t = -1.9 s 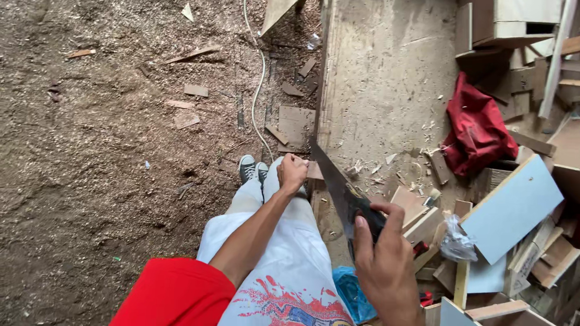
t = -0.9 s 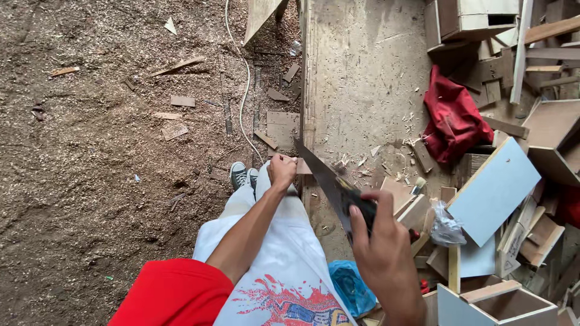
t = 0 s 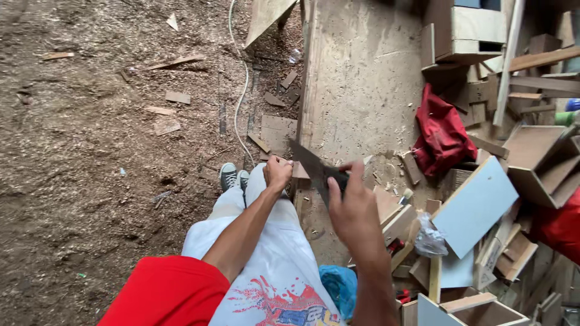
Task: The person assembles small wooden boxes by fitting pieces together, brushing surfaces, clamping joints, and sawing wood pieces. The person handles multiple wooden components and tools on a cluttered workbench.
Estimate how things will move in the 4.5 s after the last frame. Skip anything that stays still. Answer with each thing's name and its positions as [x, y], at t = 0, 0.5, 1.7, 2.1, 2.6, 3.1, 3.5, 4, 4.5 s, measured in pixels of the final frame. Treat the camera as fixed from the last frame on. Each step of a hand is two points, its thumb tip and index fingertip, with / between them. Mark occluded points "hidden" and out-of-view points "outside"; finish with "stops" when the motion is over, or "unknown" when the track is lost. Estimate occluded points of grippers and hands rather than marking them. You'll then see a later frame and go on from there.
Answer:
black-handled hand saw: [318, 172] [307, 163] [302, 142] [309, 165] [306, 173] [327, 179] [330, 189] [313, 175] [304, 165]
right hand: [330, 175]/[344, 164] [315, 169]/[327, 162] [313, 144]/[321, 137] [325, 179]/[335, 170] [327, 177]/[341, 168] [347, 184]/[361, 175] [348, 190]/[362, 182] [328, 175]/[342, 167] [323, 173]/[339, 164]

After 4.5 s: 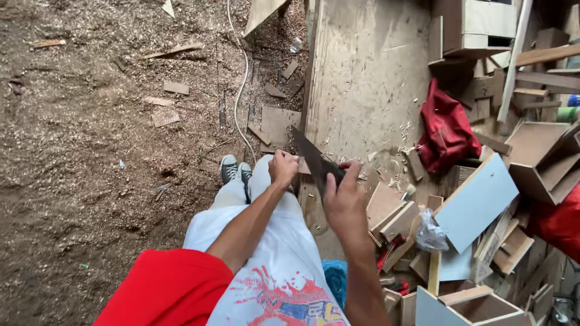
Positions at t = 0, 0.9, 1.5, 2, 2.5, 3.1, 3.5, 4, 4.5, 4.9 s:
black-handled hand saw: [317, 165] [333, 183] [327, 179] [333, 180] [347, 199] [331, 181] [345, 188] [338, 194] [346, 195] [346, 193]
right hand: [336, 174]/[351, 164] [351, 194]/[364, 183] [343, 192]/[359, 183] [345, 189]/[359, 181] [370, 222]/[384, 214] [345, 192]/[359, 184] [377, 207]/[388, 198] [354, 219]/[366, 209] [356, 213]/[369, 201] [364, 202]/[376, 191]

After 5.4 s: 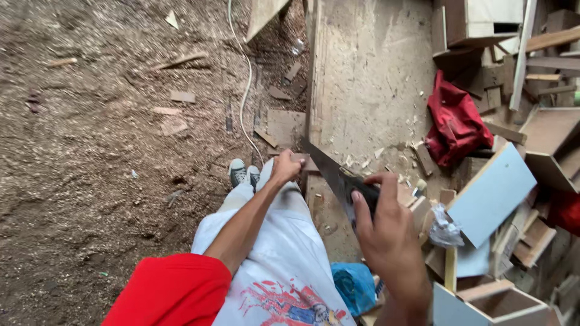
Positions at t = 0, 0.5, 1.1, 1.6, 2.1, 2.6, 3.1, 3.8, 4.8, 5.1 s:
black-handled hand saw: [343, 182] [336, 175] [340, 182] [324, 171] [315, 154] [320, 159] [337, 185] [314, 155] [331, 180] [345, 189]
right hand: [361, 200]/[373, 190] [353, 181]/[366, 170] [354, 197]/[368, 184] [334, 181]/[347, 168] [327, 161]/[338, 151] [333, 163]/[347, 156] [352, 199]/[366, 189] [326, 171]/[336, 164] [350, 178]/[361, 169] [365, 204]/[379, 191]

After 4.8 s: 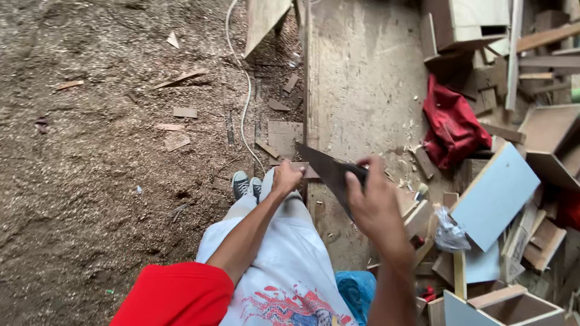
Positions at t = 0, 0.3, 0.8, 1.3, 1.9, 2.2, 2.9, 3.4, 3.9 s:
black-handled hand saw: [332, 175] [345, 182] [330, 164] [310, 150] [309, 150] [329, 164] [337, 170] [313, 149] [300, 146]
right hand: [351, 172]/[361, 162] [366, 196]/[379, 183] [348, 161]/[362, 152] [319, 154]/[331, 146] [325, 155]/[337, 149] [346, 156]/[360, 146] [366, 183]/[380, 173] [331, 150]/[343, 144] [311, 148]/[320, 137]

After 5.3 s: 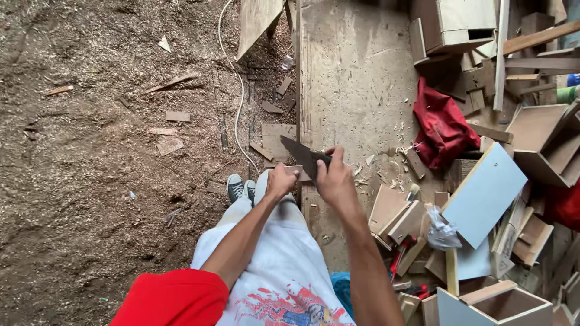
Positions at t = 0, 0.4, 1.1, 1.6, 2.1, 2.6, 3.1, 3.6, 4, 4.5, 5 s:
black-handled hand saw: [305, 158] [329, 182] [327, 169] [307, 153] [372, 152] [371, 149] [508, 305] stops
small flat plywood strip: [296, 172] [296, 174] [296, 169] [296, 172] [301, 142] [343, 160] [359, 184] [370, 176] [373, 178] [405, 212] [414, 217]
left hand: [296, 172]/[286, 172] [296, 171]/[285, 173] [296, 171]/[286, 172] [294, 169]/[285, 174] [285, 134]/[287, 141] [311, 139]/[316, 155] [370, 194]/[369, 155] [364, 183]/[374, 138] [321, 131]/[316, 122] [392, 208]/[394, 199] [405, 216]/[405, 200]
right hand: [317, 161]/[327, 154] [354, 194]/[365, 181] [349, 182]/[360, 167] [319, 169]/[327, 163] [361, 191]/[378, 186] [342, 190]/[351, 182] [370, 191]/[366, 174] [359, 180]/[355, 165] [390, 187]/[401, 163] [418, 211]/[440, 170] [426, 218]/[452, 175]

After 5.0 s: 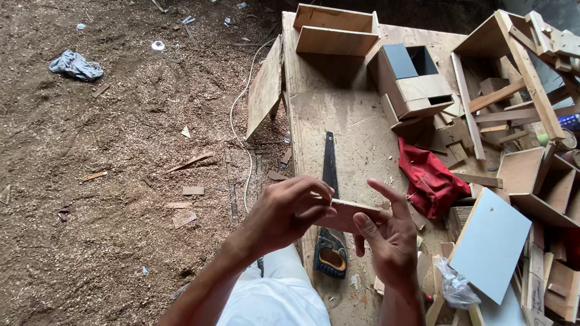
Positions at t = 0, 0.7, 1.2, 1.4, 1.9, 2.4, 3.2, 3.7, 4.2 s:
small flat plywood strip: [344, 215] [334, 218] [320, 235] [311, 235] [311, 194] [312, 203] [314, 217] stops
left hand: [330, 209]/[328, 198] [328, 225]/[320, 212] [329, 247]/[308, 234] [293, 246]/[292, 230] [297, 197]/[293, 197] [306, 185]/[303, 185] [300, 194]/[311, 199] [300, 194]/[303, 201] [287, 187]/[306, 186]
right hand: [358, 217]/[372, 183] [344, 224]/[344, 202] [309, 250]/[314, 252] [302, 252]/[305, 257] [301, 204]/[314, 204] [311, 189]/[327, 190] [327, 230]/[321, 225] [325, 230]/[316, 225] [324, 230]/[315, 219]

